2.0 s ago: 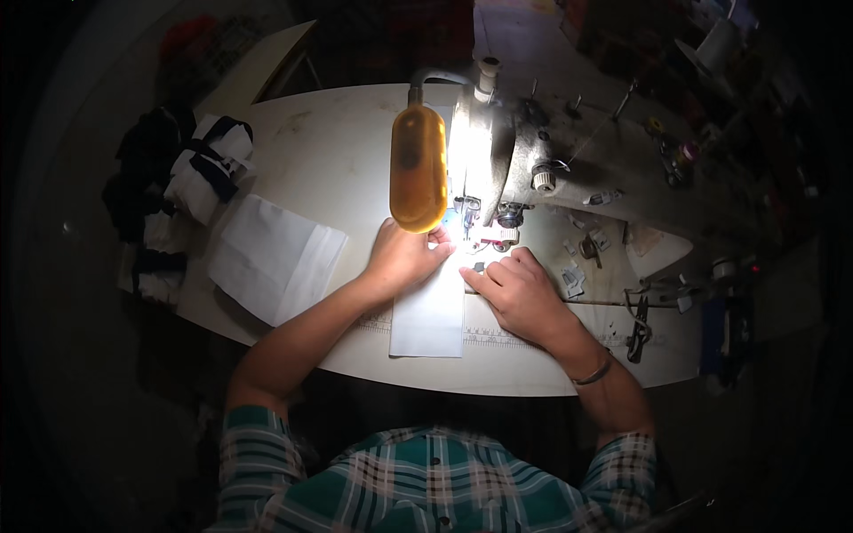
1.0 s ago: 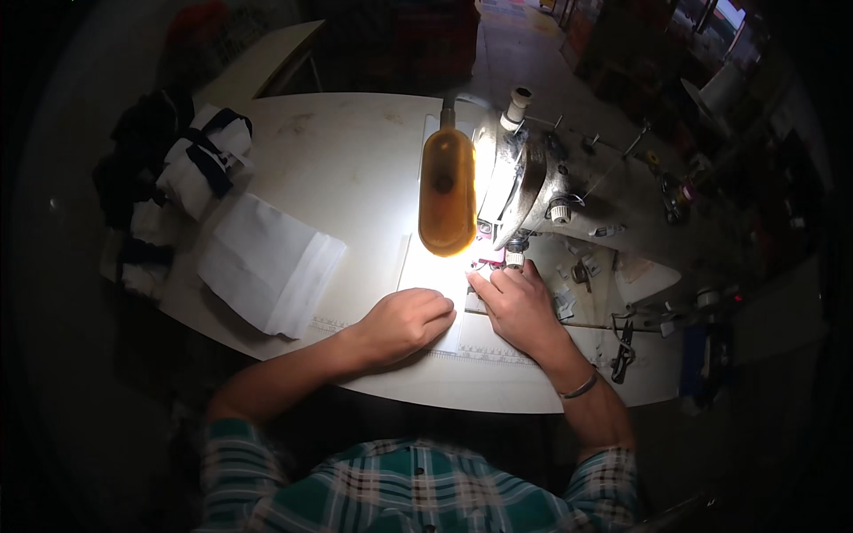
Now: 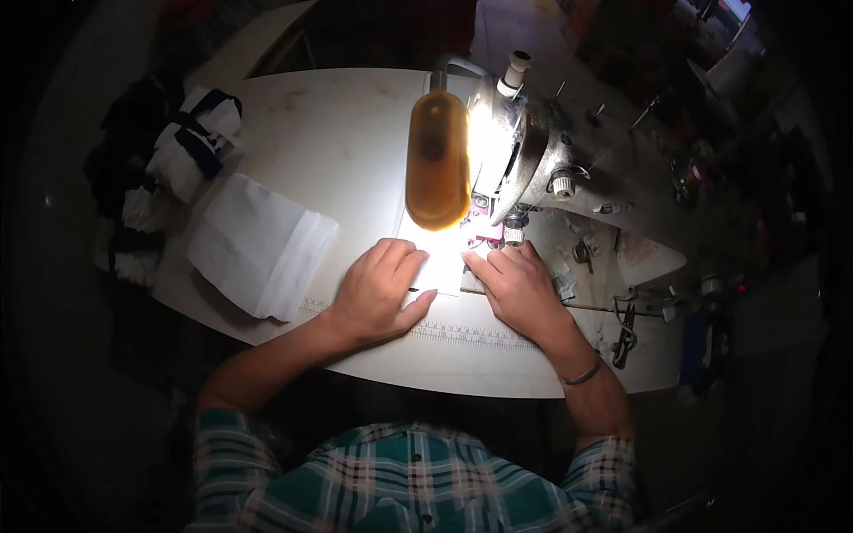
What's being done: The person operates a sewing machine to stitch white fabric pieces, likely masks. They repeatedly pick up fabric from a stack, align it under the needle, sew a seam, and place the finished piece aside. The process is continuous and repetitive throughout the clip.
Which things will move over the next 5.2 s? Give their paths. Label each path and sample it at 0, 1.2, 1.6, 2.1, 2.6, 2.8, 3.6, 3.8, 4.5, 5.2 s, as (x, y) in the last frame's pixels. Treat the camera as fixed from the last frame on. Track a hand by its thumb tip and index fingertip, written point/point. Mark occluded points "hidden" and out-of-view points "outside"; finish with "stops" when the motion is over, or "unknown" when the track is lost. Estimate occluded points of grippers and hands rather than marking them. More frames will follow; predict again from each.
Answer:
white fabric piece: (433, 245) (434, 238) (441, 237) (426, 201) (413, 170) (415, 157) (411, 117) stops
white fabric piece: (259, 245) (259, 245) (259, 245) (259, 245) (259, 245) (259, 245) (259, 245) (261, 243) (266, 252) (420, 307)
left hand: (422, 287)/(430, 263) (432, 288)/(450, 270) (435, 272)/(448, 254) (435, 252)/(446, 234) (433, 237)/(449, 219) (444, 216)/(457, 206) (289, 208)/(292, 177) (213, 223)/(210, 220) (270, 235)/(252, 219) (423, 255)/(420, 232)

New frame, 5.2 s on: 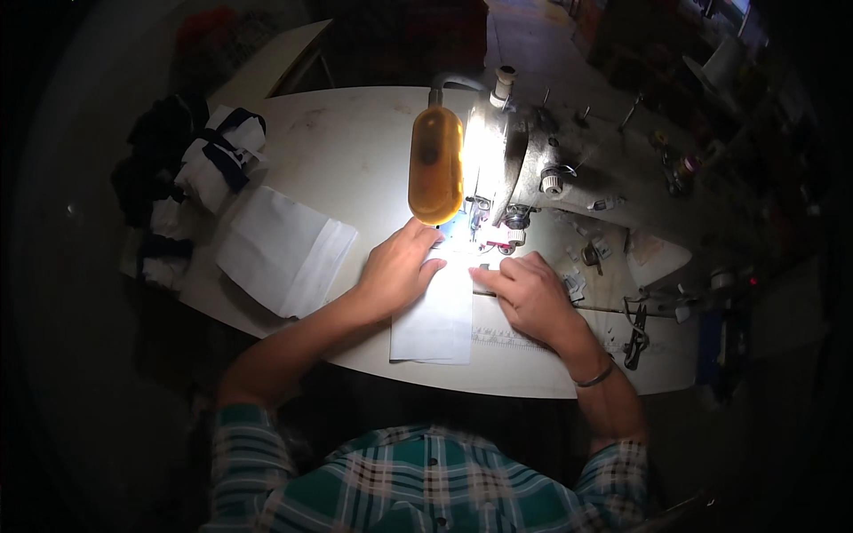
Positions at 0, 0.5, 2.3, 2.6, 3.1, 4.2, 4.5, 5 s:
white fabric piece: (433, 306) (433, 307) (443, 278) (438, 259) (438, 250) (432, 217) (429, 206) (433, 184)
left hand: (439, 261)/(436, 240) (455, 260)/(451, 257) (457, 272)/(466, 258) (457, 303)/(463, 292) (450, 310)/(458, 297) (457, 267)/(463, 255) (454, 260)/(463, 244) (452, 244)/(461, 232)
right hand: (498, 287)/(476, 273) (493, 296)/(469, 285) (501, 273)/(478, 257) stops

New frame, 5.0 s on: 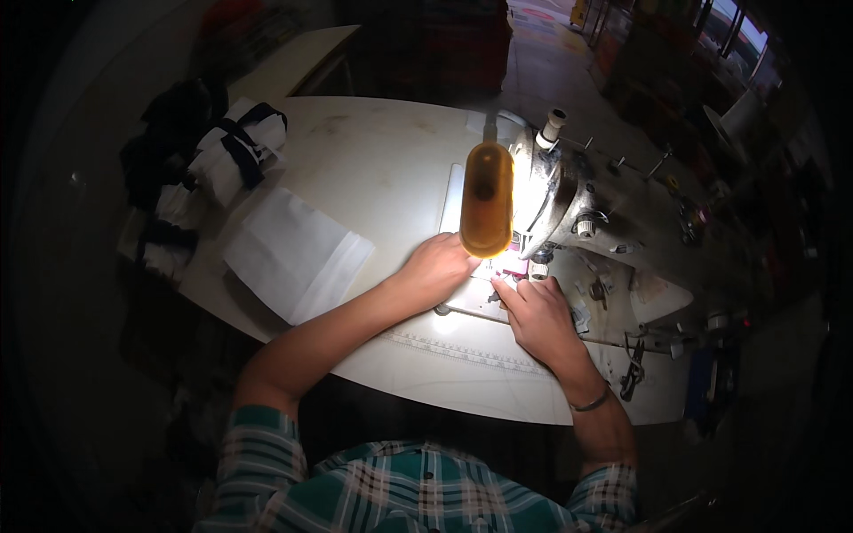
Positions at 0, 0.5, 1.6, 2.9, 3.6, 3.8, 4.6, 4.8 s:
white fabric piece: (454, 207) (477, 189) (468, 145) stops
white fabric piece: (296, 255) (296, 255) (317, 239) (461, 336) (443, 333) (442, 330) (444, 334) (448, 329)
left hand: (465, 267)/(474, 256) (489, 240)/(493, 231) (320, 193)/(315, 187) (468, 296)/(470, 276) (472, 287)/(465, 282) (470, 281)/(461, 276) (472, 285)/(470, 274) (455, 316)/(472, 300)
right hand: (505, 304)/(493, 282) (514, 305)/(501, 285) (523, 264)/(508, 247) (517, 309)/(505, 299) (495, 321)/(478, 307) (496, 320)/(479, 308) (495, 318)/(481, 302) (498, 315)/(484, 299)

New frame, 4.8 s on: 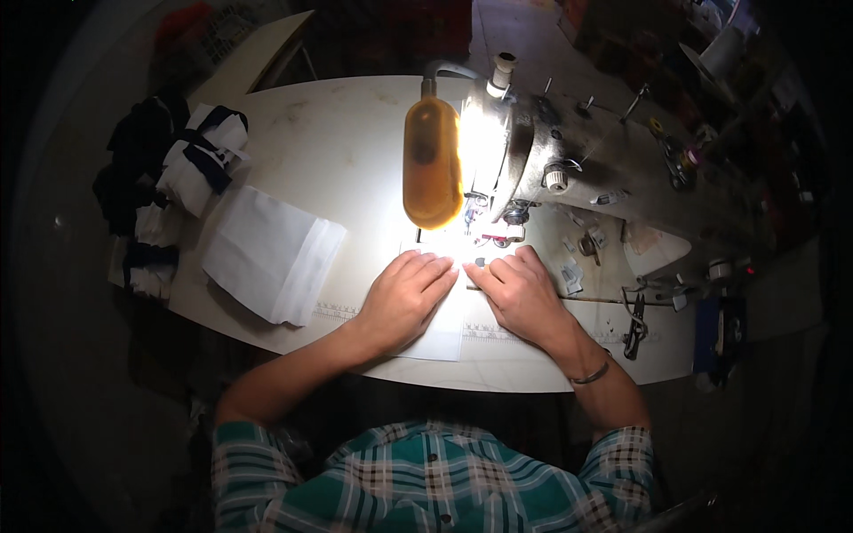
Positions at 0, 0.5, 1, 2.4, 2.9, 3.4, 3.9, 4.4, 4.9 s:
white fabric piece: (433, 304) (440, 284) (439, 268) (437, 267) (438, 262) (431, 248) (426, 239) (423, 219) (422, 193)
left hand: (439, 289)/(454, 271) (448, 268)/(462, 249) (448, 257)/(456, 242) (446, 319)/(454, 306) (446, 324)/(452, 316) (445, 316)/(454, 307) (445, 297)/(457, 282) (450, 275)/(461, 260) (451, 255)/(455, 243)
right hand: (485, 283)/(467, 268) (491, 269)/(472, 249) (491, 270)/(475, 253) (479, 332)/(462, 327) (489, 317)/(469, 309) (486, 304)/(467, 294) (485, 292)/(467, 279) (491, 277)/(471, 262) (494, 273)/(472, 253)

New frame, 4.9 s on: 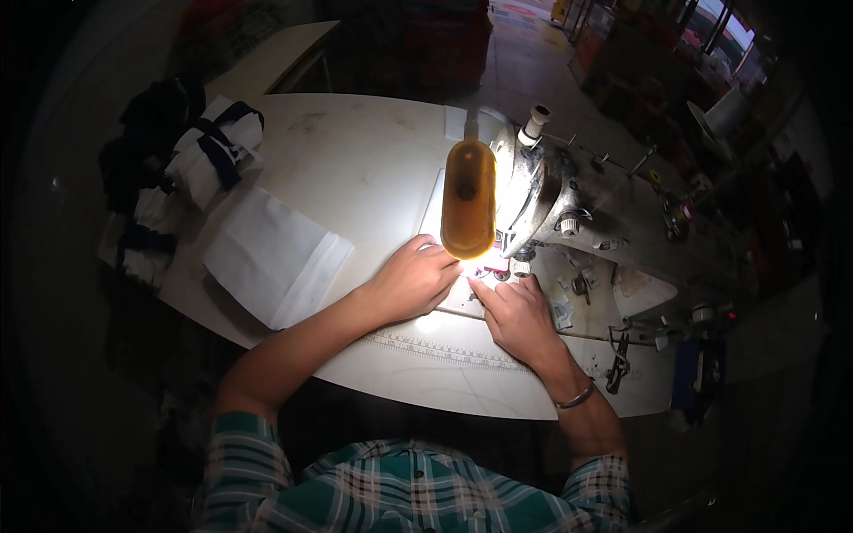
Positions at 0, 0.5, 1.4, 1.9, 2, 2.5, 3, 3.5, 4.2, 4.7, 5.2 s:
white fabric piece: (436, 221) (438, 200) (460, 170) (446, 158) stops
white fabric piece: (275, 257) (275, 257) (275, 257) (280, 257) (280, 257) (283, 262) (290, 260) (289, 265) (438, 331) stops
left hand: (450, 282)/(455, 271) (443, 262)/(453, 258) (457, 224)/(474, 199) (235, 225)/(231, 222) (240, 223)/(233, 224) (275, 239)/(264, 231) (250, 228)/(253, 209) (282, 239)/(271, 229) (433, 286)/(433, 265) (433, 278)/(428, 273) (453, 278)/(445, 275)
right hand: (489, 303)/(470, 282) (490, 306)/(476, 289) (497, 308)/(482, 293) (496, 302)/(481, 286) (497, 302)/(482, 286) (496, 300)/(482, 286) (494, 303)/(482, 287) (492, 304)/(481, 288) (494, 311)/(478, 297) (477, 321)/(461, 309) (483, 320)/(467, 309)

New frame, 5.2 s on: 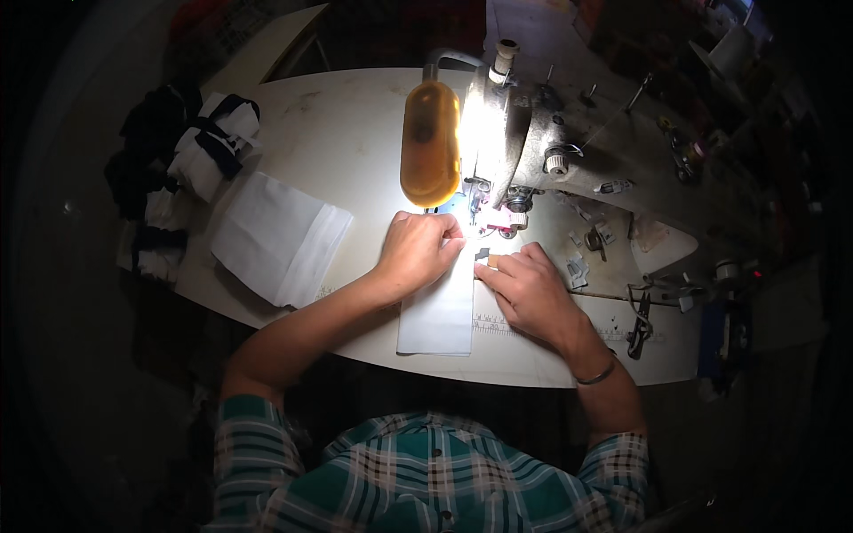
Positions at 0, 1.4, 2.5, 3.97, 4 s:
white fabric piece: (437, 297) (446, 269) (441, 253) (433, 199) (433, 199)
left hand: (459, 241)/(451, 238) (454, 268)/(463, 251) (439, 311)/(455, 294) (454, 257)/(463, 241) (454, 255)/(463, 240)
right hand: (493, 282)/(475, 272) (501, 260)/(480, 241) stops

